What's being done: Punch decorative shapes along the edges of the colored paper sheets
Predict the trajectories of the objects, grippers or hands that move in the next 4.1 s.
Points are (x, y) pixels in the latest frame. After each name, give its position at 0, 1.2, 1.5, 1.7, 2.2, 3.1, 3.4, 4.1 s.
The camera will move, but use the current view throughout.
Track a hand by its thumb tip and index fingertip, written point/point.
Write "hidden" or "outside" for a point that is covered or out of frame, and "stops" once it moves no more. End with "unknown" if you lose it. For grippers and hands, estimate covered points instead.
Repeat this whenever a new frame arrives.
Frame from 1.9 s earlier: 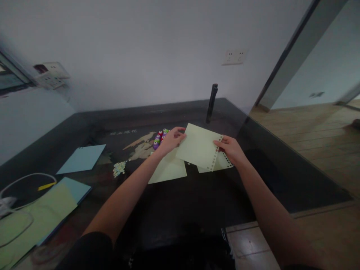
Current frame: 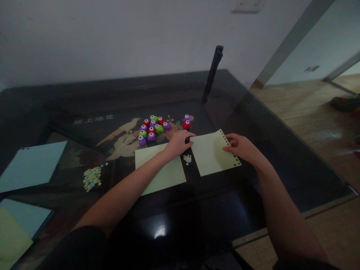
pale green punched paper sheet: (161, 168) (161, 168) (161, 168) (161, 168) (161, 168) (159, 169) (159, 168) (153, 157)
left hand: (192, 142)/(196, 136) (191, 137)/(194, 136) (153, 147)/(157, 146) (140, 153)/(143, 148) (146, 159)/(146, 148) (142, 155)/(143, 149) (142, 155)/(141, 152) (130, 140)/(129, 140)
right hand: (223, 149)/(222, 140) (224, 146)/(220, 141) (206, 146)/(203, 143) (184, 149)/(182, 145) (173, 155)/(168, 142) (172, 145)/(171, 146) (172, 143)/(169, 145) (168, 144)/(172, 143)

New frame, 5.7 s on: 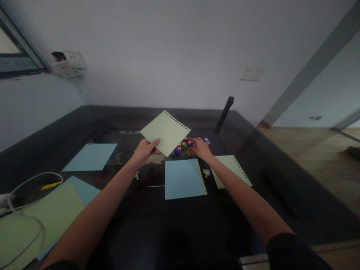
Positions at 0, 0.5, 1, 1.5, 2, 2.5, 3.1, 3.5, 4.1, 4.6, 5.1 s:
pale green punched paper sheet: (165, 133) (177, 141) (187, 160) (187, 164) (188, 164) (188, 164) (188, 165) (188, 166) stops
purple craft punch: (191, 144) (201, 144) (218, 166) stops
left hand: (162, 140)/(160, 145) (173, 152)/(171, 151) (186, 172)/(184, 171) (185, 179)/(183, 189) (185, 178)/(184, 190) (186, 179)/(184, 191) (186, 180)/(183, 192) (185, 181)/(183, 193) (186, 182)/(183, 195) (185, 183)/(182, 197) (185, 182)/(181, 198)
right hand: (191, 148)/(190, 142) (196, 149)/(197, 144) (214, 172)/(214, 163) (216, 167)/(214, 163) (217, 167)/(215, 163) (216, 169)/(215, 163) stops

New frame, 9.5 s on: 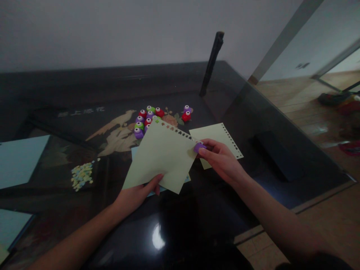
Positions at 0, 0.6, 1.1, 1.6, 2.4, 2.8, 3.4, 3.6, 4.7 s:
pale green punched paper sheet: (160, 154) (160, 155) (158, 154) (155, 149) (153, 146) (153, 147) (158, 149) (160, 152) (167, 152)
purple craft punch: (199, 148) (199, 148) (199, 149) (195, 149) (199, 154) (199, 152) (203, 142) (207, 137) (194, 116)
left hand: (161, 175)/(154, 197) (161, 175)/(154, 197) (161, 176)/(157, 196) (157, 171)/(158, 189) (154, 167)/(155, 187) (154, 167)/(154, 187) (157, 167)/(155, 185) (160, 169)/(158, 182) (158, 169)/(160, 163)
right hand: (197, 150)/(196, 145) (198, 151)/(197, 145) (197, 150)/(197, 144) (194, 153)/(193, 143) (201, 162)/(188, 146) (201, 158)/(190, 147) (200, 148)/(197, 139) (203, 143)/(201, 134) (195, 118)/(192, 117)

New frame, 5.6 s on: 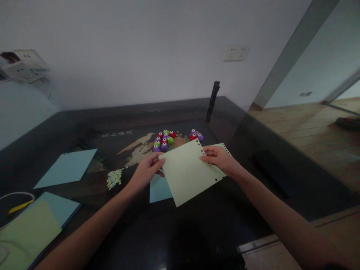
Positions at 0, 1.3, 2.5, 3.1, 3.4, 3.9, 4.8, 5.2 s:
pale green punched paper sheet: (188, 171) (218, 160) (217, 160) stops
left hand: (167, 160)/(169, 158) (199, 149)/(201, 148) (199, 149)/(201, 148) (199, 149)/(200, 149) (202, 146)/(202, 148) (158, 162)/(161, 161) (158, 169)/(158, 161) (158, 169)/(155, 162)
right hand: (200, 159)/(199, 155) (227, 154)/(226, 150) (227, 154)/(226, 151) (227, 154)/(224, 150) (227, 155)/(222, 152) (219, 150)/(216, 149) (181, 165)/(179, 157) (182, 164)/(180, 159)

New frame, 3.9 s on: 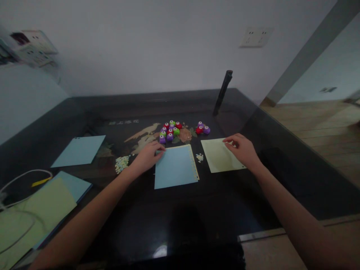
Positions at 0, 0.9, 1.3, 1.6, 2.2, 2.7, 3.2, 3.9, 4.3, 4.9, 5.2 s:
light blue punched paper sheet: (175, 167) (175, 167) (175, 167) (174, 164) (175, 152) (180, 157) (189, 150) (210, 137) (214, 135) (217, 131) (217, 130)
green craft punch: (163, 135) (163, 135) (163, 135) (163, 135) (163, 135) (163, 135) (163, 135) (161, 134) (156, 136) (157, 127) (192, 145)
left hand: (163, 151)/(166, 151) (163, 158)/(163, 150) (163, 158)/(161, 151) (163, 155)/(161, 152) (165, 153)/(167, 152) (170, 157)/(171, 158) (165, 148)/(165, 154) (166, 131)/(159, 130) (160, 133)/(158, 134) (159, 127)/(159, 126) (193, 144)/(193, 141)
right hand: (225, 144)/(222, 143) (186, 156)/(184, 148) (186, 155)/(185, 151) (186, 152)/(187, 150) (188, 142)/(190, 138) (192, 152)/(193, 152) (201, 148)/(204, 148) (221, 140)/(223, 141) (224, 139)/(226, 139) (226, 136)/(226, 136) (225, 138)/(225, 136)

